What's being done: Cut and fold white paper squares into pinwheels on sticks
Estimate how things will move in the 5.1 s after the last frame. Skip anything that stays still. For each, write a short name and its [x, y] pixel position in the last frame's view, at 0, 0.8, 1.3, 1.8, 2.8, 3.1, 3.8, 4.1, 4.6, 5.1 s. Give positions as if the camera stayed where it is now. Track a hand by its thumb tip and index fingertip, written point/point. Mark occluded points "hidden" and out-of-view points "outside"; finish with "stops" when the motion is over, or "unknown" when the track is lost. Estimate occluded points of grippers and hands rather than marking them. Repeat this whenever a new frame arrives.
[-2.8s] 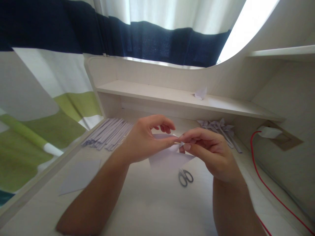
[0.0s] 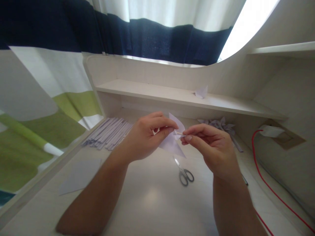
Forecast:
white paper pinwheel: [174, 136] [174, 139] [175, 141] [175, 142] [174, 145] [173, 144] [170, 146] [167, 155] [163, 160] [176, 126]
left hand: [171, 128]/[178, 130] [170, 132]/[175, 133] [173, 134]/[176, 135] [175, 136]/[175, 135] [173, 141]/[177, 135] [172, 139]/[172, 131] [170, 138]/[173, 141] [169, 145]/[172, 148] [169, 149]/[173, 151] [175, 130]/[170, 121]
right hand: [185, 136]/[184, 134] [184, 138]/[184, 136] [184, 139]/[184, 137] [184, 140]/[184, 138] [182, 143]/[181, 142] [182, 141]/[181, 140] [180, 145]/[176, 136] [178, 153]/[173, 152] [175, 160]/[171, 160] [184, 133]/[183, 132]

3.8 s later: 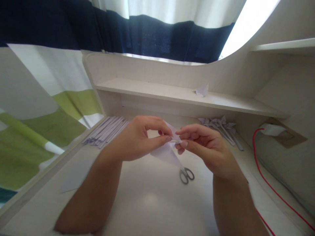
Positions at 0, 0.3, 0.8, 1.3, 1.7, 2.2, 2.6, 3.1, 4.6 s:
white paper pinwheel: [171, 144] [168, 153] [163, 158] [177, 124] [177, 121] [180, 123] [180, 125] [180, 125] [179, 130]
left hand: [170, 137]/[173, 139] [170, 143]/[173, 146] [170, 147]/[173, 149] [175, 128]/[171, 120] [171, 122]/[167, 111] [169, 120]/[177, 121] [172, 123]/[177, 125] [173, 126]/[176, 127] [177, 131]/[179, 129]
right hand: [180, 143]/[177, 135] [178, 151]/[173, 150] [176, 158]/[171, 158] [184, 131]/[183, 130] [189, 126]/[189, 124] [189, 127]/[189, 125] [187, 132]/[187, 130] stops

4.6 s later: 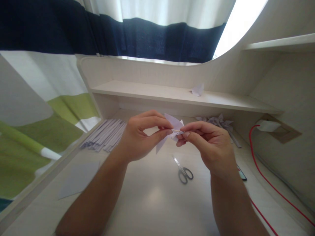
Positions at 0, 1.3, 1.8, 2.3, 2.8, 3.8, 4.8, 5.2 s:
white paper pinwheel: [174, 130] [174, 128] [174, 128] [170, 140] [163, 158] [170, 129] [176, 123] [178, 125]
left hand: [172, 131]/[174, 130] [170, 129]/[175, 129] [171, 131]/[178, 129] [165, 134]/[169, 134] [165, 146]/[167, 145] [162, 121]/[156, 118] [174, 124]/[174, 122] [176, 126]/[178, 122]
right hand: [183, 133]/[181, 131] [181, 133]/[177, 130] [178, 131]/[176, 130] [174, 136]/[173, 135] [173, 156]/[168, 155] [182, 129]/[181, 128] [186, 132]/[182, 128] [187, 132]/[182, 130]

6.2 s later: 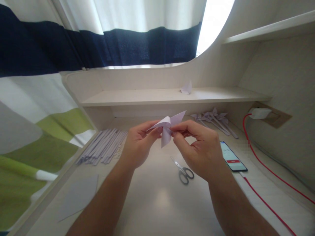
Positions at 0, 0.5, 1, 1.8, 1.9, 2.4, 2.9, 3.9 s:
white paper pinwheel: [167, 126] [167, 126] [167, 128] [168, 128] [168, 128] [167, 129] [168, 130] [168, 134]
left hand: [164, 128]/[167, 122] [165, 128]/[168, 123] [166, 130]/[165, 122] [167, 128]/[168, 125] [167, 128]/[168, 125] [163, 127]/[165, 126] [160, 133]/[161, 129] [163, 136]/[161, 131]
right hand: [177, 134]/[171, 132] [177, 134]/[171, 133] [178, 133]/[171, 132] [178, 132]/[175, 132] [178, 132]/[175, 132] [172, 131]/[173, 131] [174, 132]/[175, 127] [173, 134]/[174, 131]

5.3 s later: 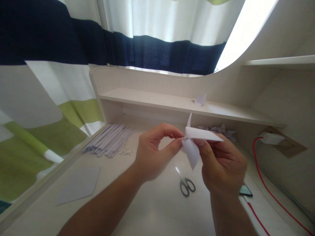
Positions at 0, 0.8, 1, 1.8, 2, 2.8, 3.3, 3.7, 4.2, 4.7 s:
white paper pinwheel: [191, 139] [189, 142] [192, 146] [189, 141] [188, 142] [187, 145] stops
left hand: [185, 142]/[184, 138] [182, 143]/[188, 142] [183, 146]/[189, 145] [182, 144]/[186, 146] [179, 145]/[185, 147] [182, 149]/[189, 145] [187, 152]/[192, 144] [187, 147]/[187, 143] [186, 148]/[192, 147] [181, 147]/[182, 149]
right hand: [195, 139]/[194, 139] [194, 142]/[191, 148] [198, 144]/[192, 149] [196, 146]/[195, 147] [196, 149]/[196, 151] [204, 147]/[204, 144] [191, 149]/[189, 146] [203, 149]/[203, 145] [194, 149]/[191, 148] [185, 150]/[183, 149]

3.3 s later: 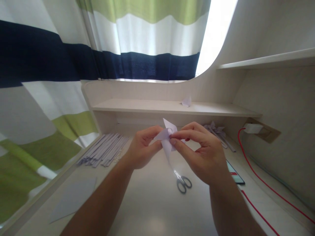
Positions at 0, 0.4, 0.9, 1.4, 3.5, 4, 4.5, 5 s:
white paper pinwheel: [168, 136] [169, 136] [170, 136] [170, 139] [172, 164] [172, 163] [184, 142] [198, 135]
rolled white paper stick: hidden hidden hidden hidden hidden [117, 144] [148, 128] [156, 133]
left hand: [171, 144]/[174, 137] [169, 140]/[170, 136] [169, 140]/[174, 138] [166, 141]/[167, 142] unknown
right hand: [173, 141]/[170, 138] [181, 138]/[179, 134] [176, 141]/[173, 139] [170, 143]/[169, 143] [173, 164]/[170, 161] [173, 163]/[170, 161] [187, 143]/[181, 139] [198, 136]/[195, 132]

